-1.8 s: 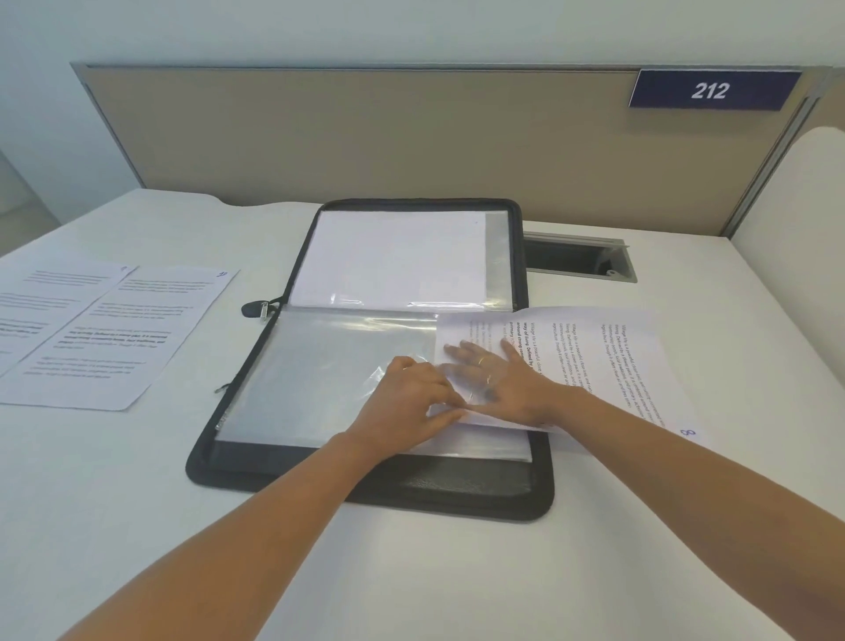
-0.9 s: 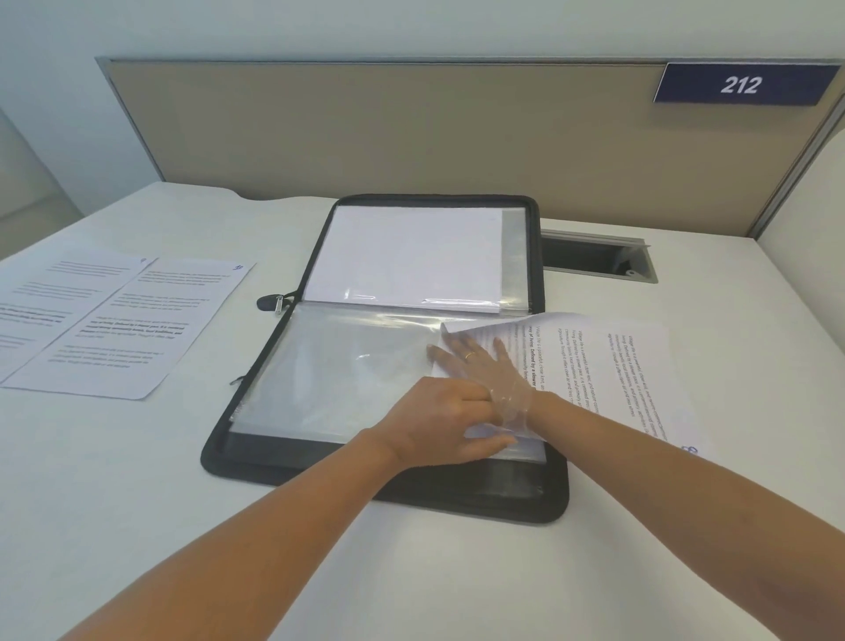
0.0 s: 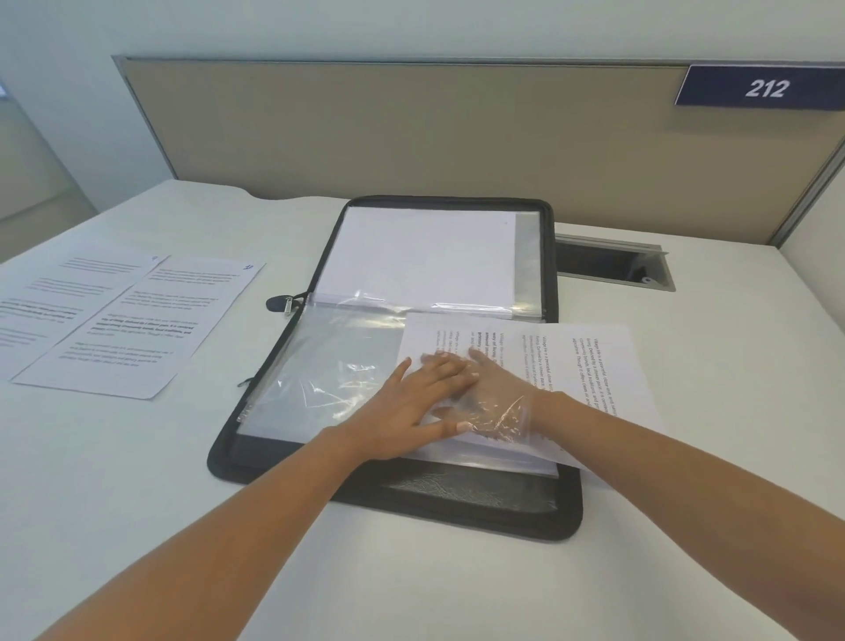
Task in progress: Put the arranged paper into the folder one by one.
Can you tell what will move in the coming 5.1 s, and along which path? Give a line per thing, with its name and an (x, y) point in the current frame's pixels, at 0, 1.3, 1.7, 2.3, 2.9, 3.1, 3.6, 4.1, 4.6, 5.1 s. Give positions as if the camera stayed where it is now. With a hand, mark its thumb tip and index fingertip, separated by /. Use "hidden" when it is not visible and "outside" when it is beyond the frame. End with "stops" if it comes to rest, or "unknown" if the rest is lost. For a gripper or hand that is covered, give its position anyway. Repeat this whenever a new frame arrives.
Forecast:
printed sheet numbered 8: (526, 386) (488, 380) (477, 375) (468, 377) (448, 375) (444, 376) (392, 366) (389, 367) (388, 345) (398, 271)
clear plastic sleeve: (403, 383) (405, 383) (404, 382) (403, 382) (405, 380) (403, 379) (406, 378) (403, 379) (406, 346) (416, 272)
left hand: (471, 425)/(480, 367) (498, 427)/(496, 427) (476, 428)/(478, 415) (496, 435)/(495, 435) (497, 437)/(495, 436) (496, 436)/(492, 437) (498, 431)/(495, 430) (498, 451)/(492, 422) (447, 364)/(457, 360) (470, 201)/(479, 206)
right hand: (431, 421)/(417, 375) (469, 413)/(433, 364) (442, 432)/(411, 385) (504, 405)/(478, 365) (537, 363)/(531, 355) (570, 361)/(570, 357) (520, 351)/(516, 353) (502, 364)/(519, 357) (573, 297)/(555, 330) (443, 327)/(443, 320)

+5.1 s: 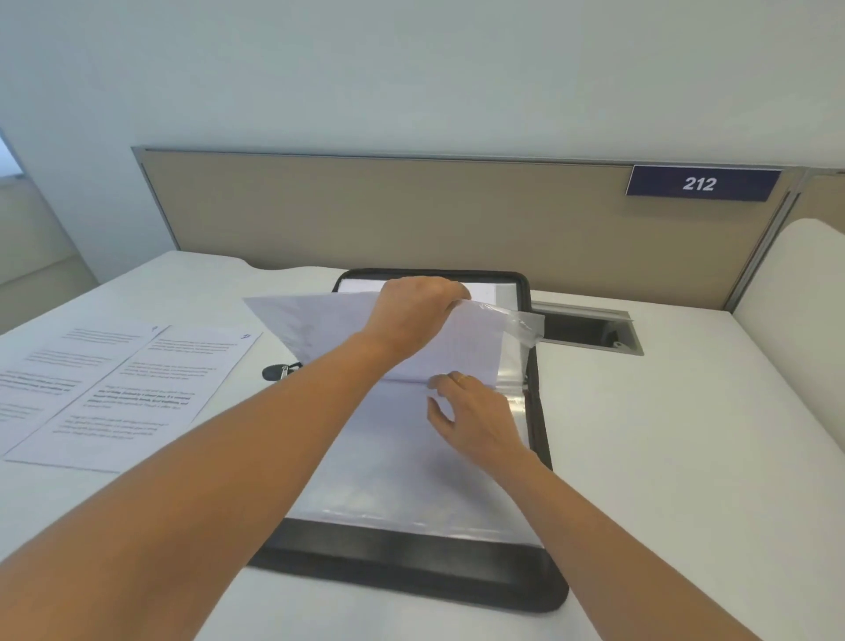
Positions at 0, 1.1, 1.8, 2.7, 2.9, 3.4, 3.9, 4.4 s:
printed sheet numbered 8: (389, 341) (407, 324) stops
printed sheet numbered 9: (55, 378) (55, 378) (55, 378) outside outside (67, 328) (218, 339) (375, 385)
clear plastic sleeve: (405, 341) (420, 325) stops
left hand: (453, 286)/(461, 288) (382, 397)/(373, 366) (120, 390)/(121, 372) (33, 442)/(29, 417) (19, 393)/(35, 394) (39, 336)/(68, 320) (182, 399)/(209, 373) (311, 470)/(345, 446)
right hand: (431, 396)/(431, 389) (422, 368)/(430, 352) (190, 384)/(206, 376) (113, 409)/(136, 383) (111, 409)/(134, 383) (128, 339)/(143, 345) (321, 296)/(305, 313) (500, 338)/(476, 352)

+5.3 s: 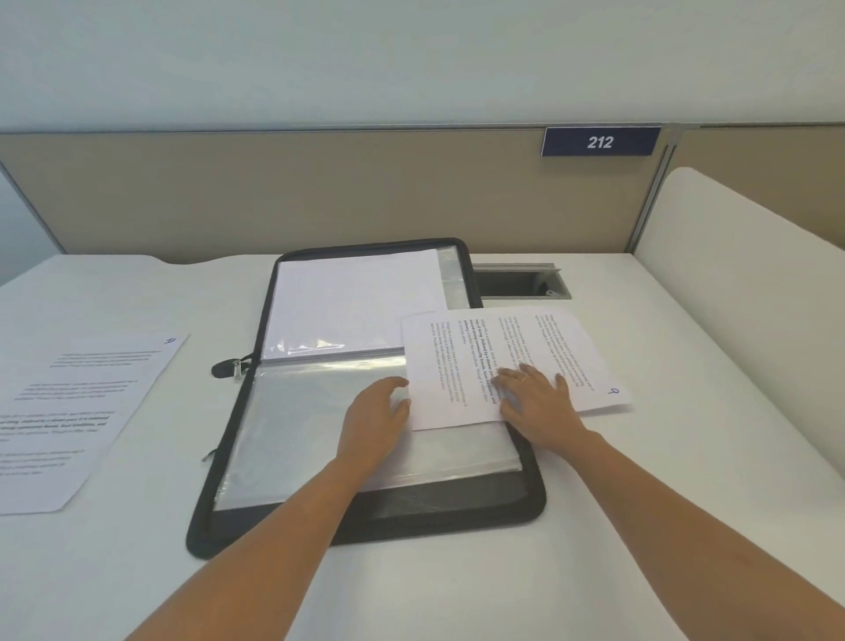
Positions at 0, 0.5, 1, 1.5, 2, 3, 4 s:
printed sheet numbered 9: (504, 365) (539, 365) (582, 364) (588, 367) (592, 365) (587, 381) (580, 399)
left hand: (406, 394)/(405, 374) (438, 407)/(418, 382) (493, 436)/(467, 397) (467, 409)/(476, 386) (467, 430)/(498, 416) (500, 428)/(505, 421) (503, 394)/(498, 392)
right hand: (504, 396)/(492, 374) (492, 414)/(490, 385) (510, 410)/(511, 378) (520, 391)/(521, 394) (526, 395)/(518, 377) (497, 424)/(496, 428) (467, 429)/(458, 405)

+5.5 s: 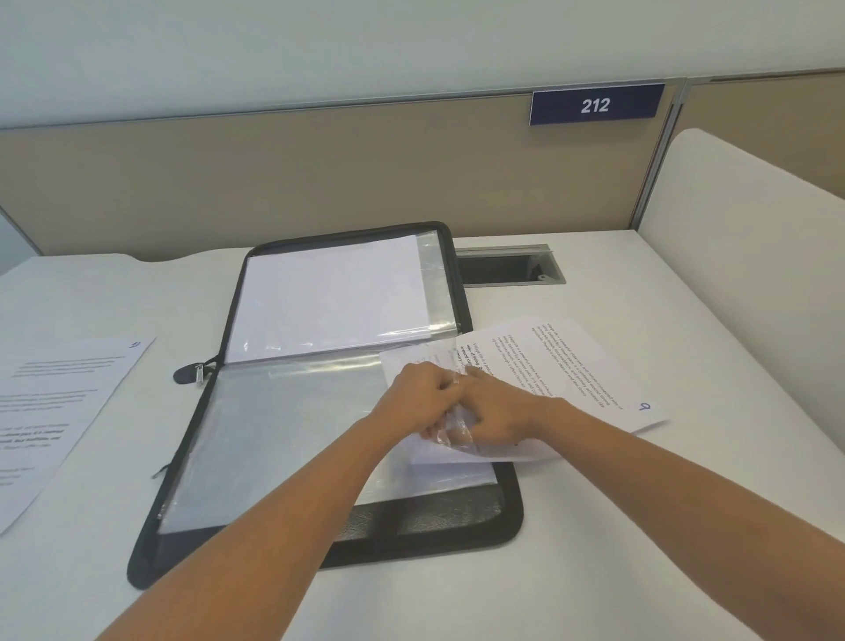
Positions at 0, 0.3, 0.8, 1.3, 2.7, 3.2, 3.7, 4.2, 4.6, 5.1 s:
printed sheet numbered 9: (522, 387) (515, 389) (518, 389) (513, 396) (471, 404) (446, 407) (410, 413) (336, 425) (315, 429) (315, 429)
left hand: (453, 386)/(448, 410) (448, 396)/(446, 420) (463, 402)/(447, 405) (449, 485)/(447, 406) (439, 467)/(439, 408) (449, 449)/(437, 404) (440, 446)/(436, 401) (450, 449)/(435, 402) (439, 445)/(432, 398) (430, 435)/(426, 404)
right hand: (435, 437)/(435, 423) (420, 449)/(414, 417) (426, 454)/(412, 405) (416, 466)/(398, 395) (478, 376)/(472, 367) (481, 378)/(484, 360) (506, 373)/(517, 350) (467, 372)/(468, 348) (444, 384)/(459, 358) (447, 394)/(452, 373)

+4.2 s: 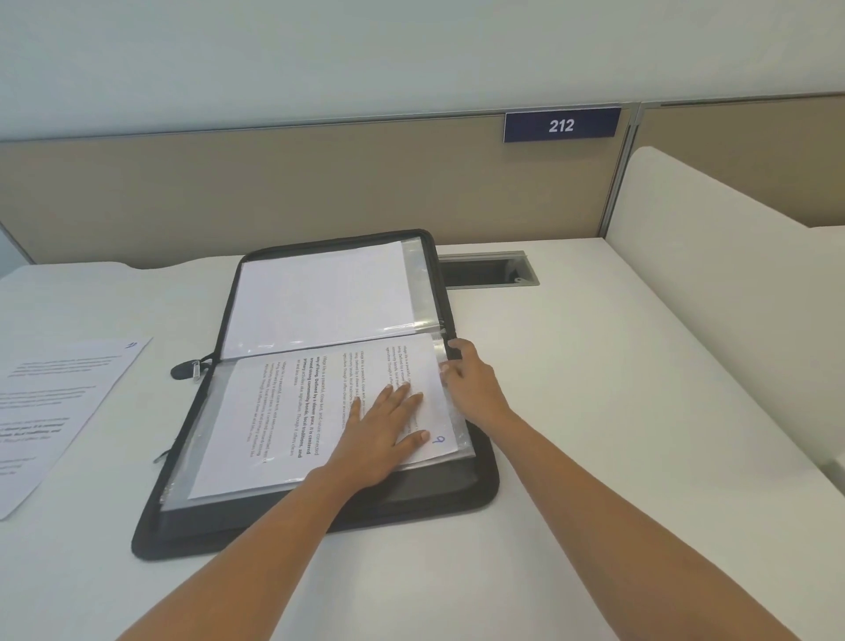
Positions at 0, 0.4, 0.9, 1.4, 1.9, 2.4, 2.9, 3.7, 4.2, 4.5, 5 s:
printed sheet numbered 9: (327, 412) (308, 416) (308, 416) (302, 412) (311, 341) (303, 288) (319, 296) stops
printed sheet numbered 10: (40, 416) (40, 416) (40, 416) (40, 416) (40, 416) (40, 416) (40, 416) (40, 416) (6, 431) (22, 420) (22, 416)
clear plastic sleeve: (323, 414) (322, 414) (322, 414) (318, 410) (325, 336) (317, 285) (332, 294) stops
left hand: (433, 427)/(420, 389) (423, 426)/(417, 385) (415, 416)/(411, 390) (356, 446)/(369, 409) (315, 321)/(339, 302) (302, 249)/(326, 213) (307, 373)/(293, 347) (229, 398)/(224, 375) (87, 424)/(37, 405) (70, 428)/(51, 402) (2, 459)/(50, 416)
right hand: (448, 360)/(449, 339) (427, 371)/(441, 348) (430, 380)/(435, 362) (432, 357)/(441, 347) (422, 359)/(423, 361) (341, 350)/(329, 319) (341, 344)/(347, 320) (255, 377)/(271, 361) (110, 413)/(127, 393) (93, 399)/(115, 379) (130, 359)/(170, 332)

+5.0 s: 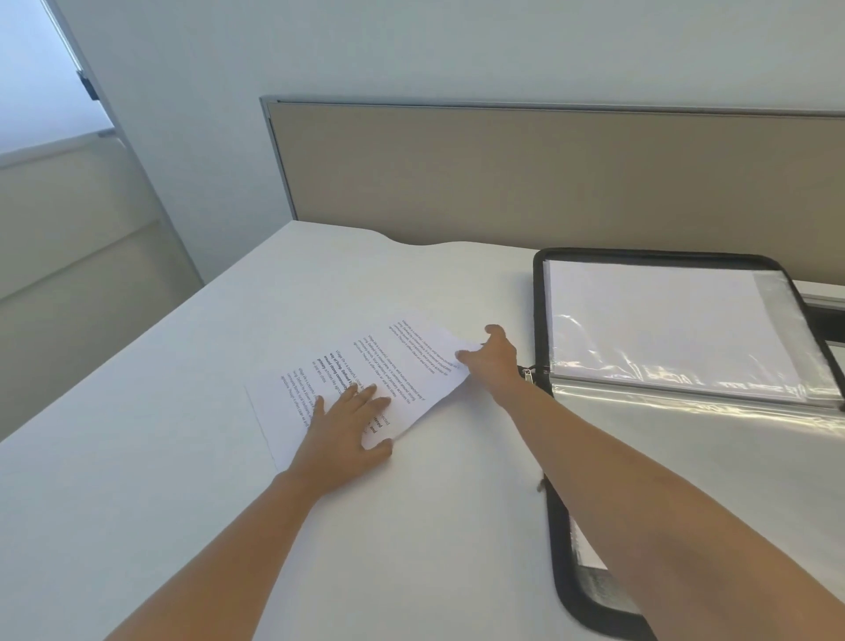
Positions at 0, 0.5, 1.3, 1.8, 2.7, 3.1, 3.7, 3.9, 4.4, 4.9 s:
printed sheet numbered 10: (359, 386) (459, 357) (778, 420) outside outside outside outside outside outside outside
clear plastic sleeve: (713, 482) (713, 482) (713, 482) (713, 482) (719, 488) (727, 491) (706, 482) (711, 486) (735, 495) (754, 498)
left hand: (391, 442)/(388, 394) (439, 451)/(437, 389) (707, 490)/(689, 449) (789, 485)/(764, 432) outside outside outside outside outside outside
right hand: (461, 351)/(487, 328) (553, 352)/(556, 330) outside (821, 498)/(798, 446) outside outside outside outside outside outside

